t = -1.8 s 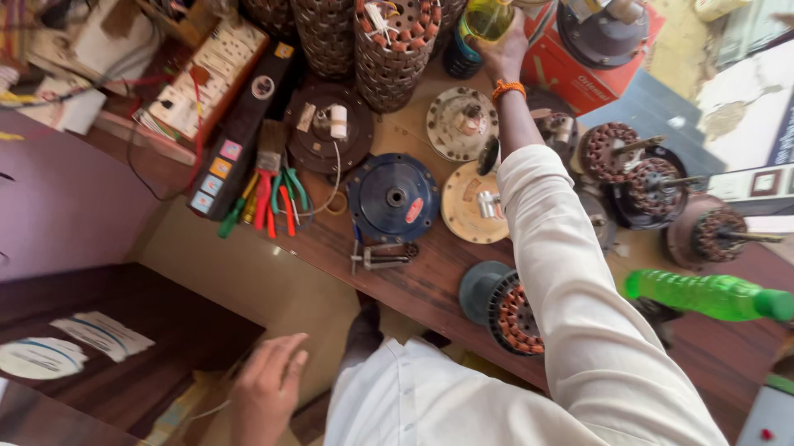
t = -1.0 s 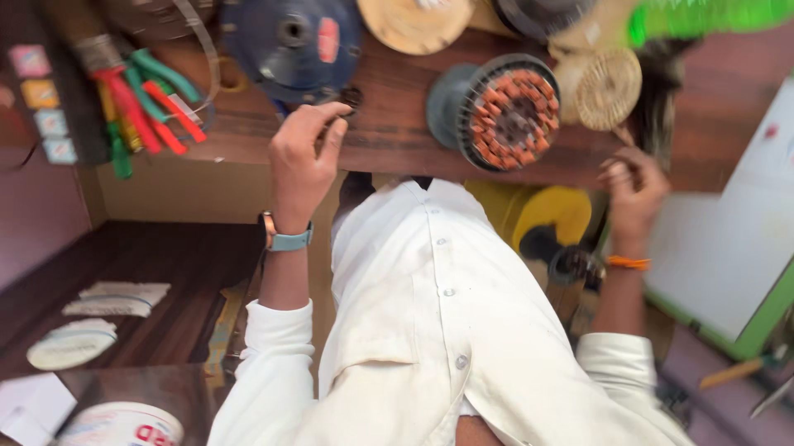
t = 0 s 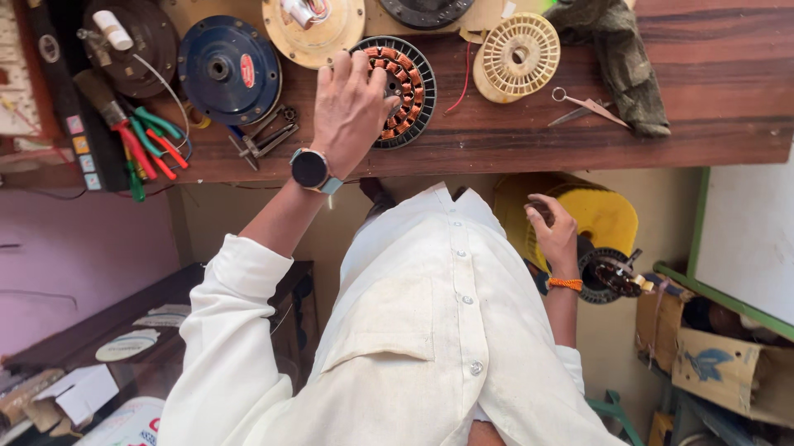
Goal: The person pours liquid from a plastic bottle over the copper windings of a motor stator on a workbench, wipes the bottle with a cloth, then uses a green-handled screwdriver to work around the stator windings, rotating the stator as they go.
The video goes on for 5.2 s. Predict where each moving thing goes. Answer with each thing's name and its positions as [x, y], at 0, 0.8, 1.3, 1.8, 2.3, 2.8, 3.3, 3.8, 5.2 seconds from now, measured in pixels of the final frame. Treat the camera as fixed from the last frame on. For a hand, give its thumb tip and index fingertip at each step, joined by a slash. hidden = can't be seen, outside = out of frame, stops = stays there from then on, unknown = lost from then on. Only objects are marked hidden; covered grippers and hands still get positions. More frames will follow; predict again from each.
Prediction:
copper-wound motor stator on black slotted holder: [388, 92] [378, 89] [378, 89] [378, 89] [378, 89] [365, 103] [376, 97] [382, 97] [388, 92]
green-handled screwdriver: hidden hidden hidden [140, 118] [488, 116] [464, 72] [470, 76] [481, 74] [469, 39]
left hand: [396, 100]/[374, 81] [259, 186]/[261, 191] [181, 132]/[174, 144] [173, 148]/[185, 154] [366, 118]/[356, 108] [365, 95]/[311, 53] [380, 97]/[332, 25] [388, 102]/[356, 28] [392, 94]/[371, 42]
right hand: [531, 210]/[532, 197] [531, 171]/[529, 161] [490, 158]/[487, 144] [473, 165]/[472, 154] [489, 105]/[483, 91] [461, 66]/[475, 39] [460, 75]/[484, 39] [472, 73]/[491, 49] [464, 36]/[464, 25]

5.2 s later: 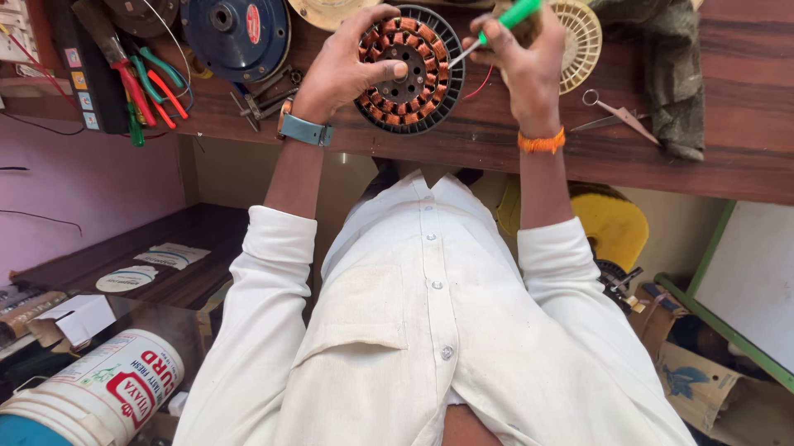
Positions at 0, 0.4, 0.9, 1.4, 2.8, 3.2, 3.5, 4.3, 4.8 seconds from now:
copper-wound motor stator on black slotted holder: [404, 71] [407, 68] [411, 67] [418, 67] [428, 51] [430, 51] [429, 50] [433, 47] [436, 48]
green-handled screwdriver: [499, 27] [500, 81] [456, 25] [557, 61] [529, 56] [521, 64] [535, 84] [523, 34] [568, 34]
left hand: [407, 76]/[393, 13] [409, 69]/[394, 10] [416, 68]/[397, 5] [350, 62]/[366, 55] [426, 49]/outside [428, 48]/outside [425, 48]/outside [431, 48]/outside [432, 49]/outside
right hand: [493, 24]/[497, 9] [488, 78]/[504, 60] [434, 32]/[454, 10] [561, 55]/[562, 41] [524, 49]/[538, 32] [504, 60]/[515, 49] [522, 80]/[530, 70] [506, 33]/[522, 16] [569, 27]/[573, 19]

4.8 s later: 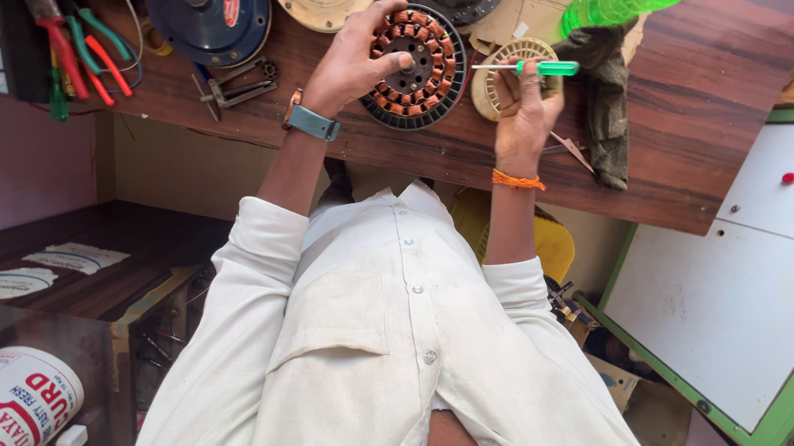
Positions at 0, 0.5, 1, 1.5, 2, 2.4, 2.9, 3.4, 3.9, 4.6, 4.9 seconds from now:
copper-wound motor stator on black slotted holder: [411, 63] [404, 66] [406, 65] [408, 64] [410, 63] [407, 64] [401, 82] [402, 84] [408, 83] stops
green-handled screwdriver: [528, 68] [502, 79] [499, 70] [505, 43] [503, 42] [522, 92] [509, 103] [496, 119] [497, 118] [508, 81] [530, 84]
left hand: [408, 63]/[402, 4] [405, 68]/[397, 7] [404, 66]/[398, 7] [408, 63]/[400, 4] [408, 63]/[402, 2] [346, 30]/[359, 23] [362, 40]/[377, 39] [404, 88]/[401, 7] [411, 88]/[410, 19] [413, 87]/[415, 20] [415, 86]/[418, 20]
right hand: [530, 63]/[533, 56] [492, 75]/[501, 69] [480, 66]/[489, 54] [499, 40]/[500, 23] [485, 38]/[497, 17] [515, 84]/[514, 74] [512, 100]/[509, 89] [495, 113]/[494, 103] [497, 106]/[492, 99] [491, 83]/[497, 72] [522, 79]/[520, 68]

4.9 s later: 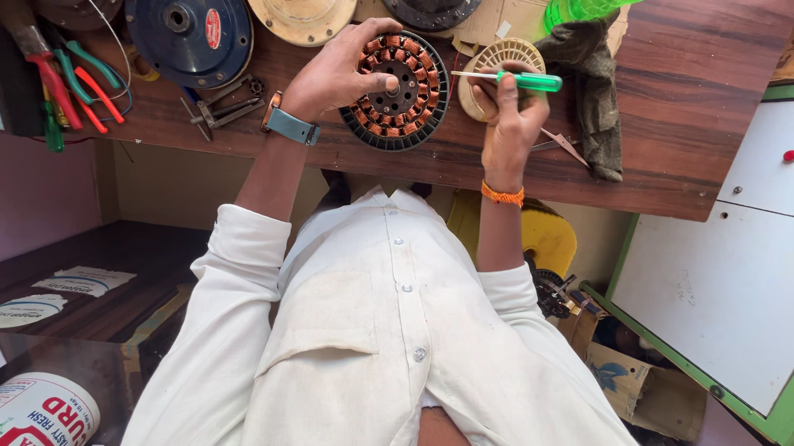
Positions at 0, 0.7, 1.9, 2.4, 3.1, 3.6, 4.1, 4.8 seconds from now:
copper-wound motor stator on black slotted holder: [396, 85] [392, 85] [392, 87] [383, 92] [392, 88] [393, 86] [411, 84] [425, 82]
green-handled screwdriver: [511, 79] [490, 66] [517, 101] [484, 120] [481, 114] [489, 96] [471, 50] [456, 38]
left hand: [398, 90]/[396, 25] [394, 88]/[394, 28] [334, 85]/[348, 77] [358, 33]/[360, 29] [395, 93]/[385, 17] [406, 94]/[393, 14] [418, 87]/[404, 46] [435, 84]/[419, 33]
right hand: [503, 76]/[501, 64] [481, 57]/[479, 47] [513, 93]/[507, 81] [479, 116]/[479, 105] [465, 108]/[471, 99] [474, 91]/[480, 76] [443, 56]/[460, 39] [428, 64]/[444, 40]

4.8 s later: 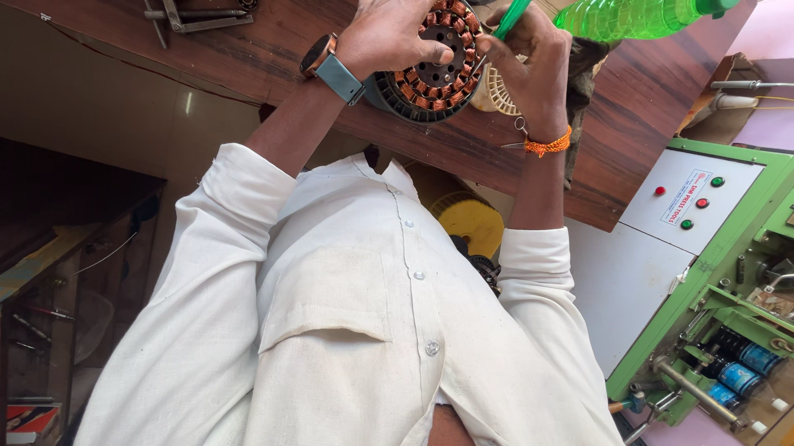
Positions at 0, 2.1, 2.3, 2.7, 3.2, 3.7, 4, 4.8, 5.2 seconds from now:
green-handled screwdriver: [506, 25] [513, 97] [513, 101] [504, 108] [498, 126] [490, 120] [486, 123] [470, 137] [492, 119]
left hand: [449, 61]/[444, 1] [446, 55]/outside [447, 54]/outside [440, 57]/outside [437, 48]/outside [433, 63]/[423, 11] [435, 64]/[428, 9] [431, 62]/outside [438, 58]/outside
right hand: [473, 41]/[490, 22] [520, 90]/[504, 81] [513, 93]/[503, 83] [507, 99]/[494, 96] [486, 112]/[489, 108] [476, 106]/[485, 102] [470, 112]/[480, 107] [460, 121]/[467, 125] [484, 101]/[479, 99]

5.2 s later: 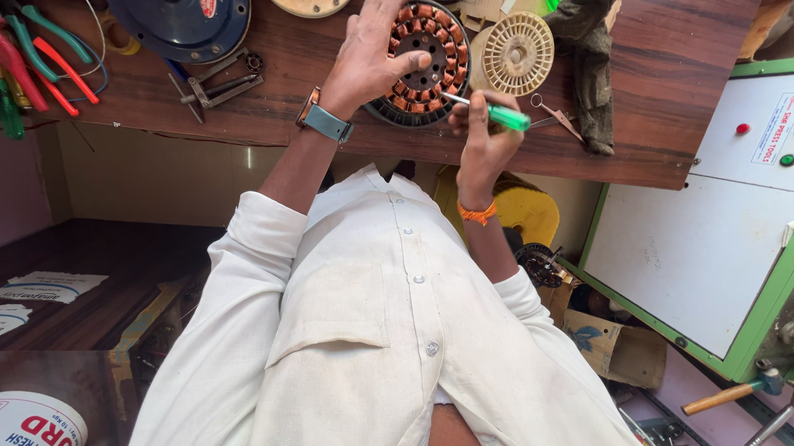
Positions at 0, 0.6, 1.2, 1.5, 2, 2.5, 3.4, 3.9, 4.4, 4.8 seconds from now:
copper-wound motor stator on black slotted holder: [421, 59] [418, 61] [407, 69] [383, 69] [383, 71] [389, 66] [398, 67] [394, 67] stops
green-handled screwdriver: [490, 111] [487, 116] [514, 103] [492, 116] [470, 115] [470, 128] [491, 98] [487, 72] [498, 89] [487, 87]
left hand: [429, 66]/outside [424, 65]/[405, 3] [349, 60]/[358, 53] [341, 13]/[343, 16] [387, 75]/[373, 14] [388, 68]/[385, 2] [402, 76]/[396, 7] [397, 71]/[395, 7] [391, 72]/[390, 12] [391, 76]/[388, 11]
right hand: [477, 96]/[474, 95] [471, 102]/[474, 98] [511, 96]/[510, 85] [494, 111]/[484, 103] [471, 110]/[461, 103] [460, 119]/[458, 112] [478, 94]/[477, 85] [479, 72]/[475, 57] [493, 87]/[489, 75] [487, 85]/[483, 72]

